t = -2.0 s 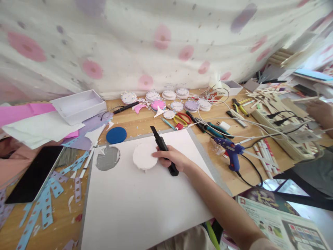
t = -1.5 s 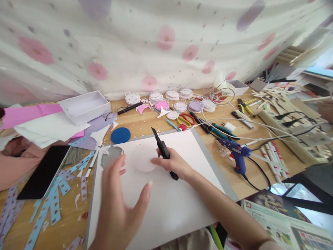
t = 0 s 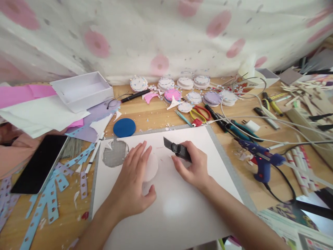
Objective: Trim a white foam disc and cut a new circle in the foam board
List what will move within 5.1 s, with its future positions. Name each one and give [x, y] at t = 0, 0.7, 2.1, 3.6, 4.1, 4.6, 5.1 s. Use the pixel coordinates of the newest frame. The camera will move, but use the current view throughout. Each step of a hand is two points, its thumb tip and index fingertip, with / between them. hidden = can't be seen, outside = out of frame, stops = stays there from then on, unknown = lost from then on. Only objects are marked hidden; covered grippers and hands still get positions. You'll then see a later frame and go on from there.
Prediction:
white foam disc: [149, 167] [148, 175] [147, 185] [151, 172] [146, 175] [147, 178] [147, 179]
black utility knife: [180, 151] [169, 173] [168, 177] [170, 173] [168, 174] [165, 180] [164, 179]
left hand: [153, 179]/[153, 149] [154, 184]/[151, 154] [149, 195]/[155, 167] [154, 183]/[158, 156] [144, 193]/[151, 155] [146, 190]/[151, 164] [145, 191]/[151, 166]
right hand: [173, 156]/[178, 152] [172, 161]/[174, 169] [174, 168]/[172, 172] [173, 162]/[174, 169] [171, 163]/[173, 171] [166, 167]/[169, 174] [169, 168]/[168, 173]

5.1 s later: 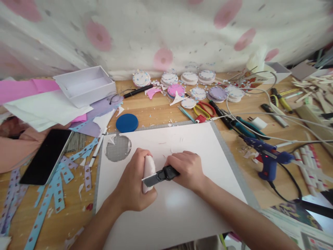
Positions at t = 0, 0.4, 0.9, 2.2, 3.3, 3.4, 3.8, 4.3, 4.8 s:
white foam disc: [149, 173] [148, 173] [149, 173] [149, 173] [167, 203] [170, 206] [173, 239] [159, 229] [147, 223]
black utility knife: [166, 174] [167, 171] [167, 170] [179, 147] [194, 141] stops
left hand: [147, 185]/[153, 161] [147, 184]/[152, 162] [147, 185]/[152, 164] [150, 184]/[153, 161] [171, 223]/[156, 176] [175, 244]/[145, 172] [151, 243]/[150, 230] [136, 221]/[132, 201] [124, 212]/[120, 193]
right hand: [171, 163]/[170, 168] [173, 162]/[171, 167] [174, 162]/[170, 166] [185, 148]/[182, 150] [183, 211]/[180, 219] [188, 211]/[183, 219] [202, 249]/outside [185, 248]/outside [192, 221]/[182, 228]

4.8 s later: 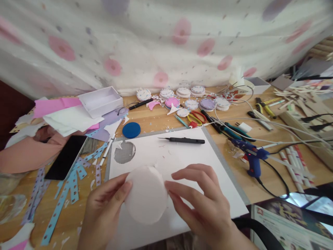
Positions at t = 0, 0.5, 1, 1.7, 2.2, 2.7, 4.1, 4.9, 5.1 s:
white foam disc: [146, 194] [147, 195] [149, 183] [138, 196] [138, 199] [138, 199] [160, 178] [158, 149] [154, 133]
black utility knife: [184, 140] [184, 140] [184, 140] [182, 129] [187, 131] stops
left hand: [130, 183]/[127, 175] [130, 183]/[128, 175] [145, 175]/[144, 169] [136, 181]/[140, 179] [137, 182]/[140, 182] [136, 183]/[140, 182] [146, 183]/[147, 174] [151, 189]/[156, 165] [152, 193]/[156, 169]
right hand: [176, 188]/[167, 186] [175, 187]/[170, 188] [196, 148]/[194, 137] [195, 140]/[191, 138] [160, 140]/[153, 134] [166, 149]/[162, 147] [170, 179]/[160, 169] [169, 167]/[160, 152] [157, 148]/[156, 135]

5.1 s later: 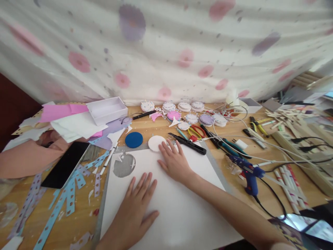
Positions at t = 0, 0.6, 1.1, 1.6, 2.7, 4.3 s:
white foam disc: [157, 144] [156, 134] stops
black utility knife: [189, 144] [185, 143] [189, 145] [181, 135] [162, 127] [162, 127]
white foam board: [166, 193] [171, 196] [173, 196] [172, 193] [174, 196] [174, 196]
white marker pen: [107, 162] [107, 162] [107, 162] [107, 162] [107, 162] [232, 191]
left hand: [153, 207]/[159, 182] [159, 211]/[165, 187] [154, 210]/[165, 194] [150, 206]/[158, 200] [120, 180]/[121, 172] [162, 247]/outside
right hand: [160, 160]/[159, 146] [189, 149]/[188, 144] [197, 150]/[193, 144] [187, 140]/[184, 134] [187, 173]/[180, 163] [219, 182]/[220, 175]

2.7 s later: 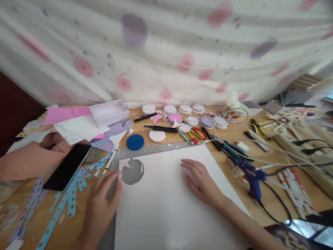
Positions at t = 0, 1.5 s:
white marker pen: [110, 162] [234, 193]
left hand: [122, 182]/[123, 174] outside
right hand: [189, 175]/[181, 165] [221, 183]/[222, 177]

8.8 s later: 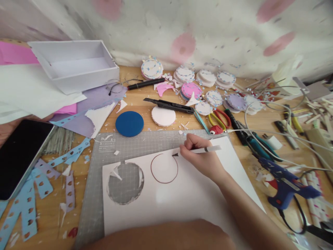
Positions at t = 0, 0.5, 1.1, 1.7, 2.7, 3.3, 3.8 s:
white foam disc: [163, 115] [163, 115] [161, 112] [167, 169] [178, 134] stops
white marker pen: [198, 151] [191, 153] [173, 113] [194, 163] outside [201, 221] [210, 149]
right hand: [182, 147]/[194, 152] [175, 144]/[186, 151] [158, 122]/[167, 113] [174, 182]/[184, 164] outside [223, 208]/[221, 219] [222, 168]/[221, 156]

